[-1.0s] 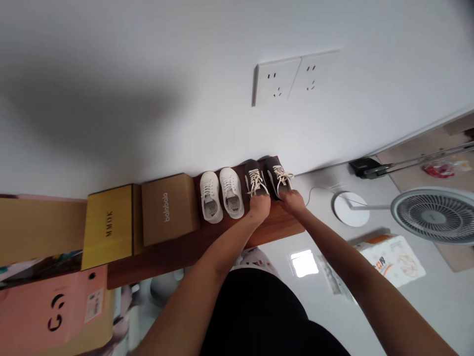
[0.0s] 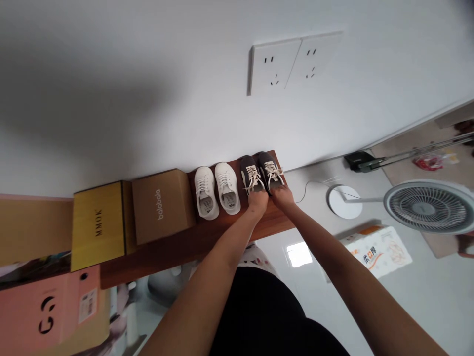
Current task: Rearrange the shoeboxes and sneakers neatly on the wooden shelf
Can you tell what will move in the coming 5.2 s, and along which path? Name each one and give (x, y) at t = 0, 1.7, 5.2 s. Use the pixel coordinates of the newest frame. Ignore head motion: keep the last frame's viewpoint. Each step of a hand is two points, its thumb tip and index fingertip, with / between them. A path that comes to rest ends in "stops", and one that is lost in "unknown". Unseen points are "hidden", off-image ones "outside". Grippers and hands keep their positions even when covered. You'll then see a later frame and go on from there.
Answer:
yellow MMOK shoebox: (101, 223) (58, 245) (92, 231)
left hand: (261, 196)/(262, 196) (94, 282)/(92, 276) (217, 234)/(221, 230)
right hand: (273, 195)/(272, 194) (158, 250)/(180, 237) unknown

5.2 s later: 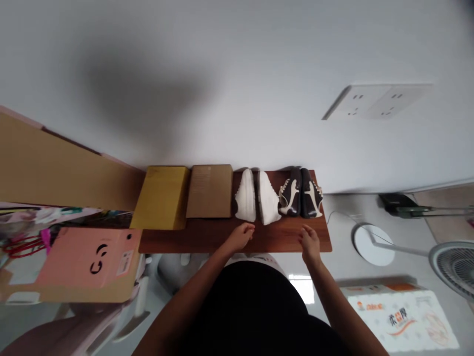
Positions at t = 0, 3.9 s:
left hand: (252, 232)/(256, 230) (151, 213)/(163, 214)

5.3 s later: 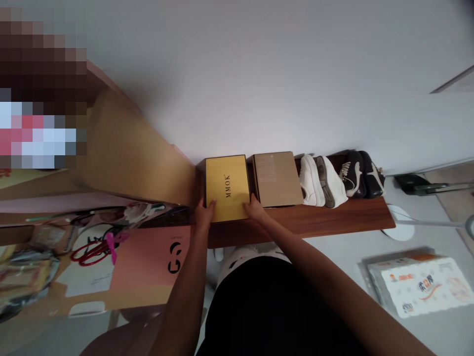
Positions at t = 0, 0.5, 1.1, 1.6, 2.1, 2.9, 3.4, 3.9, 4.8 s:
left hand: (214, 200)/(205, 196) (265, 188)/(253, 184) (267, 188)/(264, 186) (277, 199)/(264, 192) (268, 198)/(262, 194) (265, 195)/(256, 192) (260, 192)/(253, 189) (259, 191)/(250, 186) unknown
right hand: (243, 203)/(246, 194) (298, 189)/(300, 182) (296, 184)/(293, 187) unknown

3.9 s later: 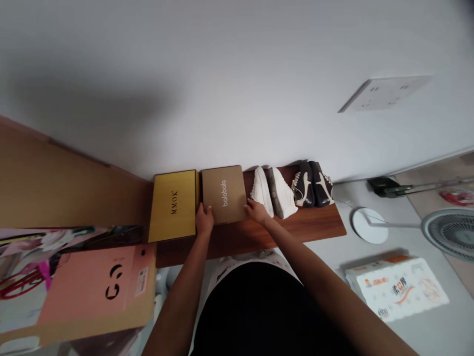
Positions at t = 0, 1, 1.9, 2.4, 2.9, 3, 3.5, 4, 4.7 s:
right hand: (248, 207)/(247, 201) (286, 213)/(288, 208) (276, 211)/(276, 206) (325, 198)/(327, 193) (318, 202)/(322, 203) (319, 202)/(326, 204) (317, 202)/(318, 199) (317, 199)/(316, 198) (301, 205)/(299, 202)

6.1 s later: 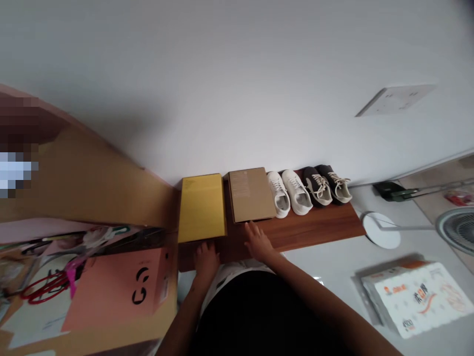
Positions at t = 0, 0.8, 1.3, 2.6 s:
left hand: (214, 255)/(212, 243) (282, 200)/(284, 199) (283, 202)/(274, 197) (259, 241)/(259, 236)
right hand: (248, 242)/(245, 226) (309, 199)/(303, 198) (320, 207)/(315, 203) (306, 247)/(300, 244)

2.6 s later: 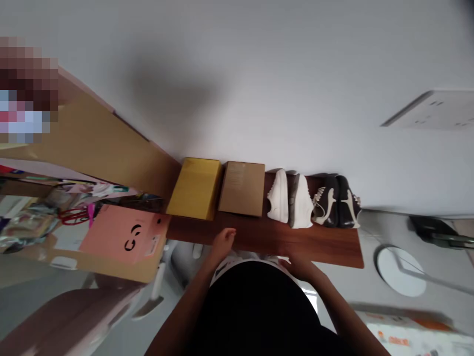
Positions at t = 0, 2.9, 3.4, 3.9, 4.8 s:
yellow MMOK shoebox: (195, 188) (185, 186) (187, 187) (198, 189) (186, 186)
left hand: (234, 235)/(236, 231) (172, 203)/(174, 199) unknown
right hand: (280, 257)/(277, 252) (193, 200)/(203, 198) (187, 207)/(199, 200) (198, 211)/(206, 197) (189, 210)/(203, 201)

